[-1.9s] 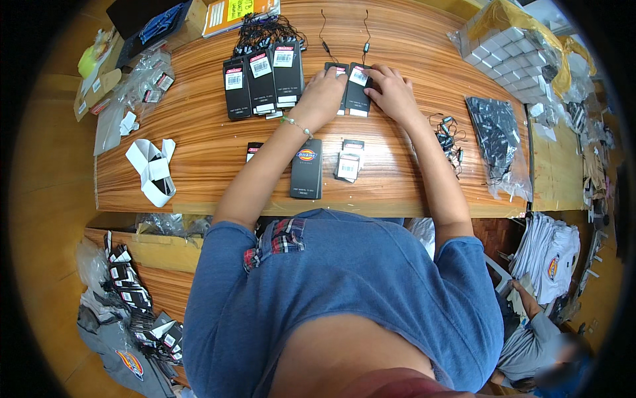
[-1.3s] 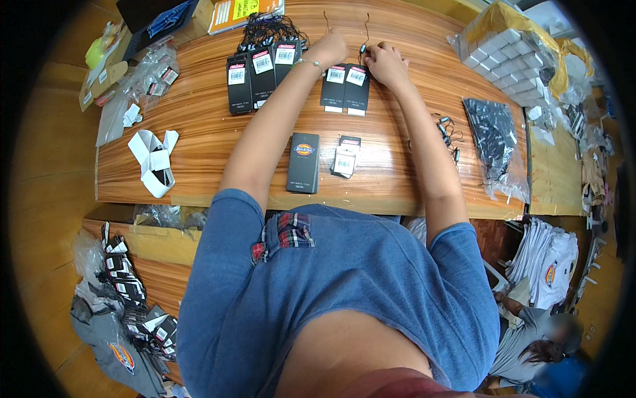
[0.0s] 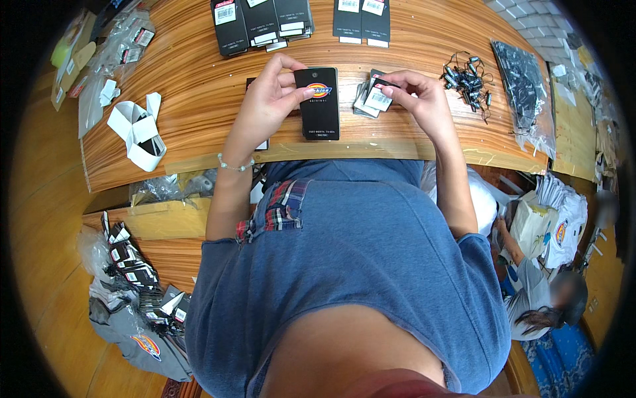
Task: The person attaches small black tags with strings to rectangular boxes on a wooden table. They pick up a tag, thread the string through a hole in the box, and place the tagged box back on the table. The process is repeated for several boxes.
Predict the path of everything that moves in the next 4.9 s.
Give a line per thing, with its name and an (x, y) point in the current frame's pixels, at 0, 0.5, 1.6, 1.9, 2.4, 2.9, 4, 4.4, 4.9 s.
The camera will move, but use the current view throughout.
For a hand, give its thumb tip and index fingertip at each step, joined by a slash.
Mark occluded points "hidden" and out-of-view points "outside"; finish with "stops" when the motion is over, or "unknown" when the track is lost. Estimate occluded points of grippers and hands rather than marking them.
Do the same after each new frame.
large black logo tag: (318, 103) (350, 109) (456, 105) (451, 111) (423, 129) (429, 68) (443, 68) (446, 59) (409, 33)
small barcode tag: (380, 96) (349, 91) (459, 99) (457, 105) (433, 122) (432, 61) hidden hidden hidden
black string with plastic seal: hidden (456, 71) (505, 78) (489, 78) (518, 84) (470, 67) (465, 64) (470, 69) (463, 75)
left hand: (318, 92)/(308, 70) (343, 91)/(344, 67) (454, 96)/(465, 89) (456, 102)/(464, 95) (434, 116)/(442, 109) (427, 57)/(433, 39) (435, 70)/(450, 61) (431, 68)/(448, 64) (432, 86)/(448, 87)
right hand: (382, 93)/(380, 77) (450, 78)/(454, 66) (513, 88)/(512, 67) (499, 83)/(500, 70) (534, 81)/(534, 71) (461, 74)/(469, 71) (459, 68)/(474, 71) (457, 69)/(457, 54) (480, 64)/(474, 64)

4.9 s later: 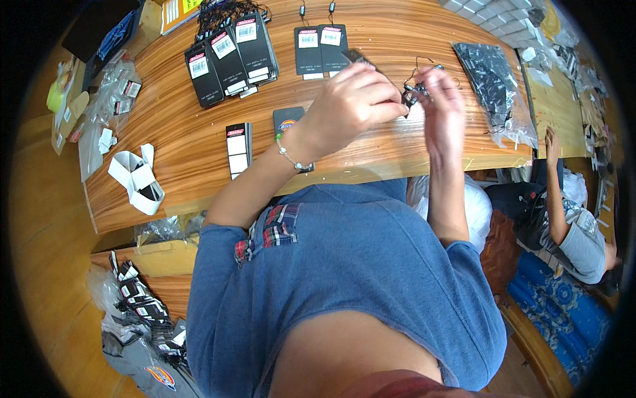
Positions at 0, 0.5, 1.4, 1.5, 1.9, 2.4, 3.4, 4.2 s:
large black logo tag: (360, 62) (431, 117) (396, 120) (398, 118) (389, 122) (378, 119) (382, 90) (362, 83)
small barcode tag: hidden hidden (403, 122) hidden hidden hidden (387, 87) hidden
narrow white-panelled tag: (237, 150) (233, 164) (375, 109) (384, 110) (385, 101) (342, 57) (401, 112) (387, 100)
black string with plastic seal: (418, 91) (452, 100) (408, 92) (412, 88) (410, 84) (427, 86) (428, 62) (384, 80)
left hand: (387, 110)/(402, 108) (254, 134)/(251, 108) (374, 90)/(378, 71) (383, 93)/(389, 76) (391, 100)/(399, 88) (383, 100)/(397, 98) (390, 100)/(389, 75) (388, 88)/(377, 72)
right hand: (434, 75)/(428, 77) (481, 89)/(480, 72) (404, 96)/(413, 87) (406, 95)/(417, 86) (408, 91)/(412, 84) (451, 73)/(442, 70) (463, 63)/(452, 55) (431, 79)/(426, 66)

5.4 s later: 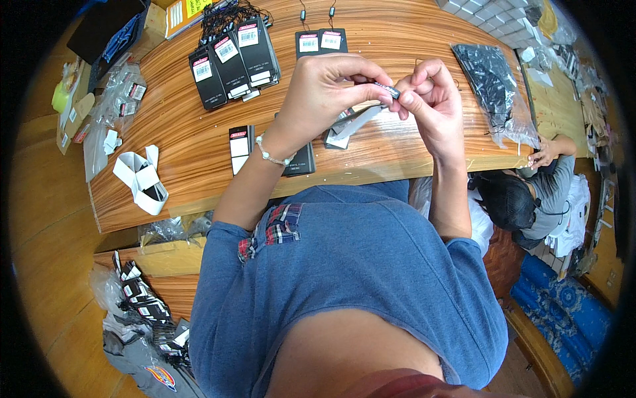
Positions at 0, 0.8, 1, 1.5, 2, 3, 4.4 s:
large black logo tag: (348, 119) (391, 76) (378, 79) (318, 57) (302, 56) (309, 53) (309, 53)
large black logo tag: (297, 155) (297, 155) (297, 155) (297, 155) (297, 155) (297, 155) (284, 141)
small barcode tag: hidden (393, 75) (380, 77) (317, 39) (301, 39) (308, 40) (308, 40)
narrow white-panelled tag: (360, 122) (332, 100) (327, 96) (315, 88) (301, 78) (307, 79) (307, 79)
black string with plastic seal: (391, 92) (429, 42) (418, 32) outside (307, 4) (305, 13) (305, 13)
left hand: (382, 94)/(384, 85) (393, 96)/(382, 60) (381, 80)/(371, 46) (323, 38)/(319, 22) (305, 37)/(295, 24) (251, 125)/(234, 99) (283, 119)/(281, 97)
right hand: (402, 91)/(412, 82) (435, 53)/(410, 55) (422, 41)/(398, 41) outside outside outside (352, 118)/(351, 111)

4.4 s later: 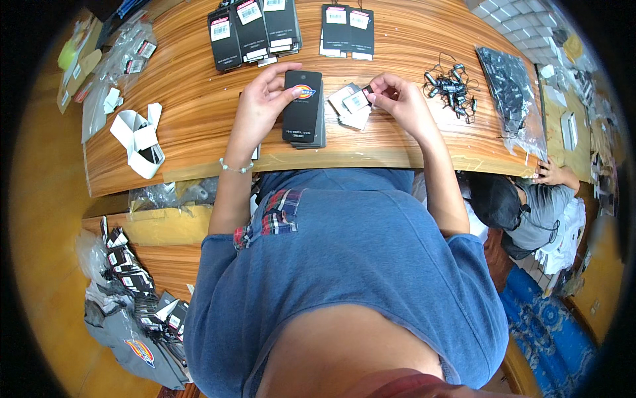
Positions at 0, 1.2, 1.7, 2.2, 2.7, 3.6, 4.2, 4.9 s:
large black logo tag: (302, 106) (425, 111) (407, 119) (401, 86) (406, 77) (404, 76) (404, 80) (422, 68)
small barcode tag: (358, 99) (427, 108) (418, 110) (409, 73) (412, 69) (414, 65) (415, 68) (427, 65)
black string with plastic seal: hidden (450, 85) (488, 106) (463, 64) (499, 81) (433, 69) (433, 70) (439, 67)
left hand: (300, 88)/(300, 65) (418, 101)/(428, 96) (412, 100)/(419, 93) (403, 66)/(406, 53) (407, 66)/(408, 47) (408, 62)/(411, 48) (412, 67)/(415, 50) (419, 75)/(427, 63)
right hand: (369, 98)/(369, 91) (457, 90)/(452, 81) (497, 106)/(501, 85) (472, 78)/(477, 66) (496, 79)/(498, 79) (426, 65)/(433, 65) (426, 67)/(435, 60) (434, 69)/(444, 59)

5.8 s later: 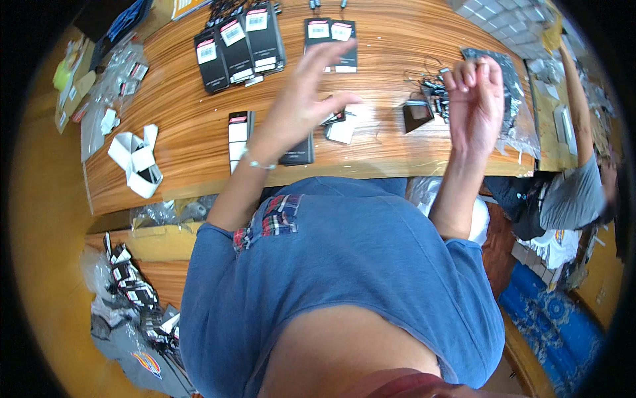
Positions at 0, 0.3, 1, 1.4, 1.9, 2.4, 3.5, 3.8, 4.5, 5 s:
large black logo tag: (416, 115) (441, 106) (425, 103) (396, 115) (407, 118) (406, 119) (400, 111) (396, 112) (400, 77) (396, 91)
narrow white-panelled tag: (238, 140) (238, 140) (233, 143) (360, 89) (396, 109) (405, 98) (380, 13) (377, 9) (399, 83) (383, 113)
black string with plastic seal: (457, 85) (469, 96) (456, 91) (403, 83) (420, 85) (424, 84) (433, 82) (431, 82) (428, 81) (441, 73)
left hand: (361, 101)/(356, 42) (236, 142)/(232, 104) (232, 133)/(223, 108) (360, 73)/(350, 60) (404, 92)/(398, 79) (413, 99)/(416, 86) (413, 83)/(433, 80) (411, 87)/(423, 83) (390, 68)/(394, 68) (408, 77)/(400, 52)
right hand: (491, 71)/(487, 64) (497, 89)/(499, 76) (476, 82)/(476, 69) (404, 85)/(408, 81) (416, 85)/(423, 85) (427, 86)/(434, 80) (435, 73)/(428, 69) (427, 74)/(419, 72) (484, 55)/(484, 59) (497, 60)/(498, 64)

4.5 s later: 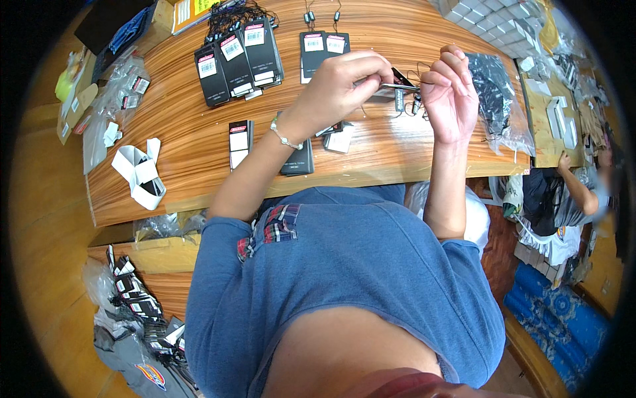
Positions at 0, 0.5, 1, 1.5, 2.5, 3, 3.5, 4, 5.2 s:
large black logo tag: (391, 86) (387, 99) (383, 86) (387, 98) (393, 106) (390, 79) (364, 53) (337, 54) (337, 55)
small barcode tag: hidden (389, 84) (392, 88) (385, 96) (395, 102) (399, 81) (368, 36) (339, 40) (336, 42)
narrow white-panelled tag: (390, 92) (376, 120) hidden hidden hidden hidden (360, 87) (338, 81) (339, 80)
black string with plastic seal: (417, 88) (430, 78) (393, 61) (402, 68) (410, 82) (420, 39) (413, 8) (343, 2) (335, 15)
left hand: (381, 77)/(385, 78) (398, 84)/(389, 61) (394, 65)/(397, 50) (395, 73)/(401, 56) (408, 84)/(416, 78) (396, 41)/(397, 13) (364, 35)/(366, 18) (337, 40)/(332, 28) (297, 130)/(284, 100)
right hand: (469, 57)/(469, 61) (482, 61)/(482, 65) (434, 72)/(438, 61) (420, 79)/(427, 71) (420, 85)/(424, 73) (420, 50)/(401, 56) outside outside (330, 112)/(344, 104)

